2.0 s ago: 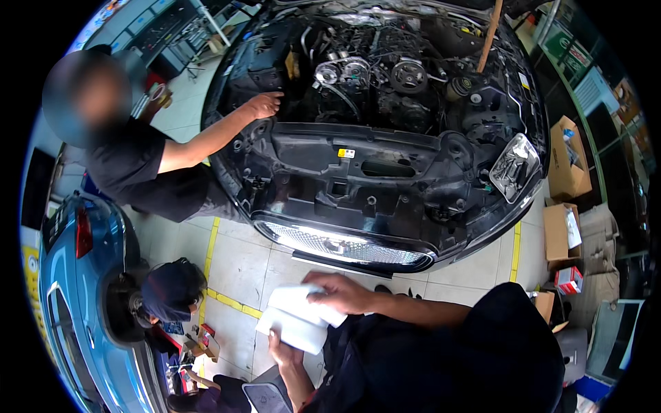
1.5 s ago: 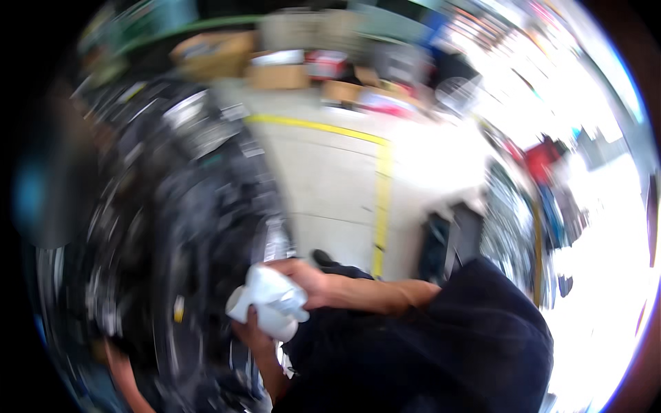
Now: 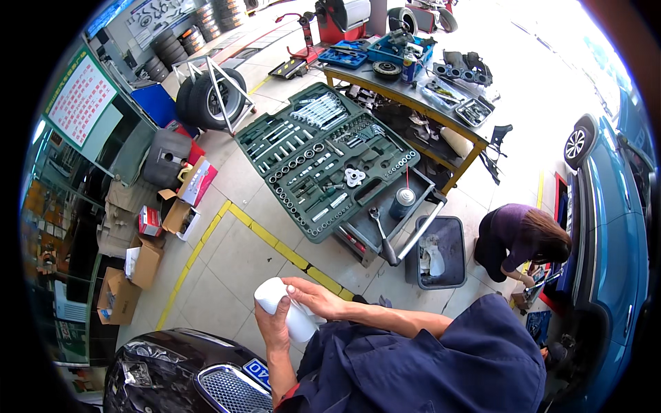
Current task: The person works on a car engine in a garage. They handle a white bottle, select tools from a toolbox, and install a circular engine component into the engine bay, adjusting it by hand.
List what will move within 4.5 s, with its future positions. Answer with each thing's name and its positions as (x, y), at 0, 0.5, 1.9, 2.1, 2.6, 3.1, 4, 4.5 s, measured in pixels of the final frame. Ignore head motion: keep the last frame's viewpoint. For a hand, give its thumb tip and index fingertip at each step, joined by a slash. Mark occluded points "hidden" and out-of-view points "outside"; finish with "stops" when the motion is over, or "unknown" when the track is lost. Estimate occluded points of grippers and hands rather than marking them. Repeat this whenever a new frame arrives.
white paper roll: (284, 309) (264, 312) (377, 169) (378, 170) (352, 153) (356, 157) stops
torn white paper towel: (308, 308) hidden (354, 198) (354, 197) (328, 170) (317, 176) (314, 132) (314, 132)
left hand: (286, 297)/(273, 284) (248, 304)/(252, 295) (210, 320)/(212, 327) (208, 312)/(209, 318) (193, 222)/(195, 227) (184, 178)/(184, 182) (229, 114)/(227, 119) (282, 78)/(281, 82)
right hand: (291, 290)/(281, 282) (275, 324)/(266, 294) (363, 170)/(388, 175) (364, 168)/(389, 174) (360, 146)/(360, 167) (334, 182)/(349, 179) (354, 93)/(356, 96) (381, 70)/(382, 77)

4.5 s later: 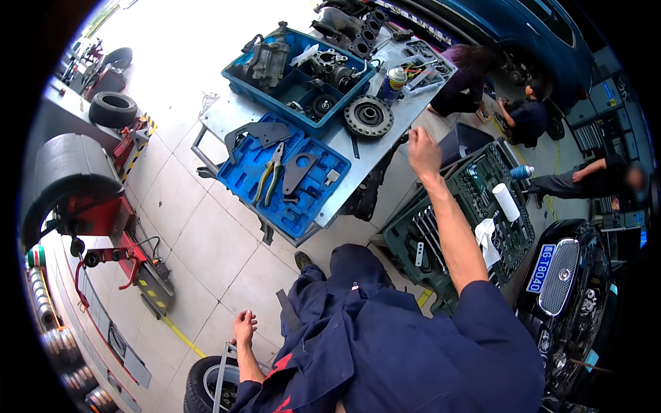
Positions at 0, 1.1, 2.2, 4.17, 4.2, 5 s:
left hand: (249, 310)/(250, 312) (222, 304)/(222, 309) (233, 315)/(231, 319) (259, 311)/(258, 314) (260, 310)/(259, 314) (259, 298)/(258, 299)
right hand: (411, 131)/(415, 135) (409, 91)/(409, 86) (418, 93)/(412, 88) (411, 99)/(414, 95) stops

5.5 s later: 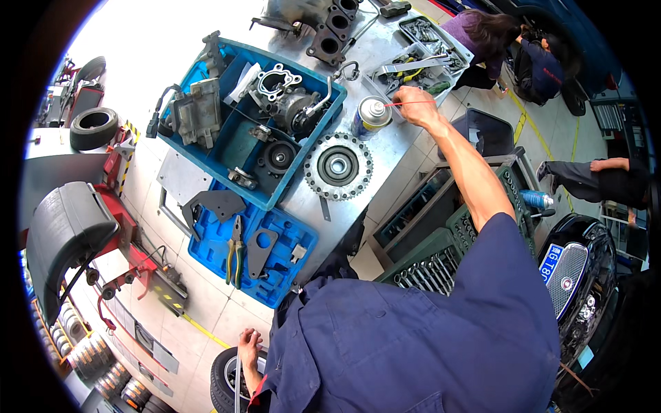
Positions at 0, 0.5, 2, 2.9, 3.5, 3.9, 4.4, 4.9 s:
right hand: (402, 104)/(397, 103) (412, 106)/(411, 102) (404, 108)/(392, 100) (408, 107)/(397, 104) (411, 112)/(399, 109) (410, 110)/(400, 108) (410, 116)/(396, 111) (405, 107)/(396, 104)

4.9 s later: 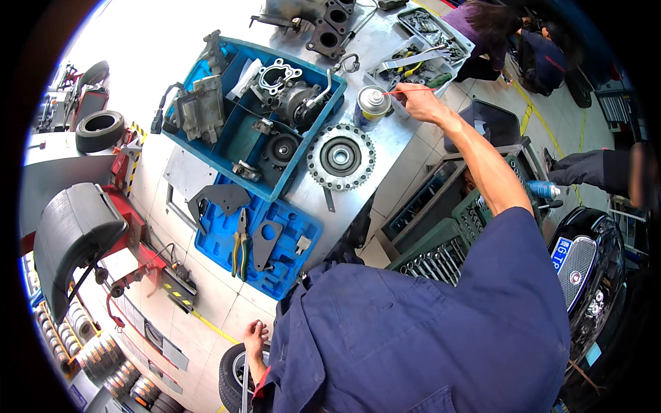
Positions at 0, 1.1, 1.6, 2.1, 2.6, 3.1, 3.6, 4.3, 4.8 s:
left hand: (259, 322)/(260, 321) (254, 317)/(255, 316) (255, 315)/(255, 313) (252, 313)/(252, 311) (245, 308)/(243, 305) (387, 187)/(390, 172) (397, 115)/(397, 106) (393, 97)/(403, 95) (388, 102)/(394, 94)
right hand: (407, 97)/(397, 94) (403, 128)/(409, 104) (405, 121)/(404, 113) (407, 118)/(408, 107) (415, 119)/(408, 104) (408, 130)/(409, 122) (421, 162)/(425, 154) (411, 177)/(413, 171) (410, 178)/(412, 172)

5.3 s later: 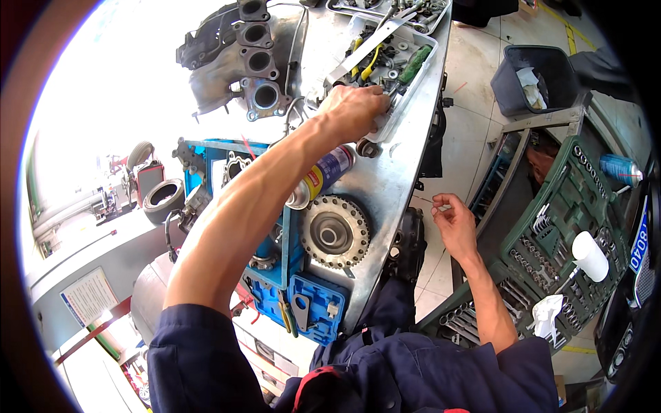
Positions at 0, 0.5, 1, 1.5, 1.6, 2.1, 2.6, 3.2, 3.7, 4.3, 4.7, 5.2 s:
toothed crankshaft pulley: (334, 232) (334, 232) (334, 232) (334, 232) (334, 232) (334, 232) (340, 213) (333, 207) (328, 212) (344, 319) (470, 394) (548, 380)
small dark ring washer: hidden hidden (320, 302) (288, 401) (294, 410) (436, 387) (473, 366) (375, 197) (370, 184) (464, 336) (486, 381) (499, 410)
left hand: (375, 124)/(379, 112) (395, 150)/(394, 144) (311, 307)/(312, 301) (283, 397)/(288, 388) (292, 403)/(298, 396) (343, 303)/(319, 289) (368, 239)/(346, 195) (348, 226)/(322, 183) (340, 228)/(319, 211) (342, 331)/(344, 307) outside/(460, 396) (546, 394)/(556, 370)
right hand: (436, 210)/(437, 200) (440, 201)/(439, 191) (330, 306)/(329, 300) (292, 409)/(294, 403) outside/(298, 412) (437, 393)/(437, 387) (474, 372)/(471, 369) (378, 206)/(374, 198) (374, 190)/(369, 184) (446, 378)/(448, 375) (429, 362)/(426, 361) (499, 412)/(498, 408)

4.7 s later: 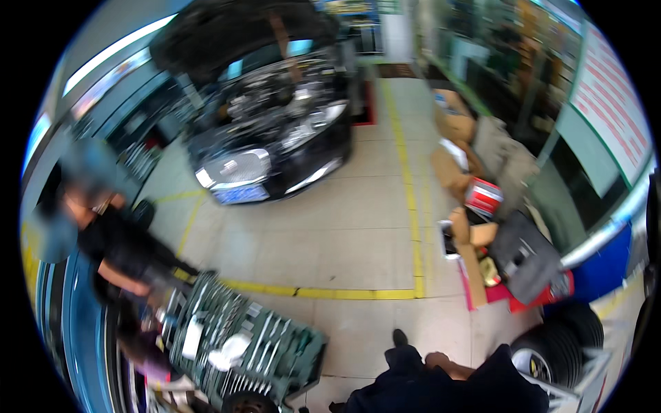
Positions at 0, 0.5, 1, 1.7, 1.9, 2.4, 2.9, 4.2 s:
toothed crankshaft pulley: (249, 405) (275, 298) (249, 229) (203, 190) (202, 183) (218, 150) (229, 144) (230, 144)
small dark ring washer: (357, 333) (432, 238) (376, 183) (268, 156) (264, 150) (264, 146) (258, 112) hidden
left hand: outside (262, 303)/(259, 303) (244, 231)/(240, 232) (197, 187)/(196, 194) (196, 181)/(196, 186) (214, 150)/(217, 152) (224, 144)/(231, 145) (222, 143)/(230, 146)
right hand: (424, 366)/(428, 366) (431, 238)/(433, 240) (378, 181)/(380, 184) (269, 155)/(271, 154) (264, 151)/(266, 150) (261, 148)/(264, 147) (256, 114)/(259, 114) (281, 140)/(282, 140)

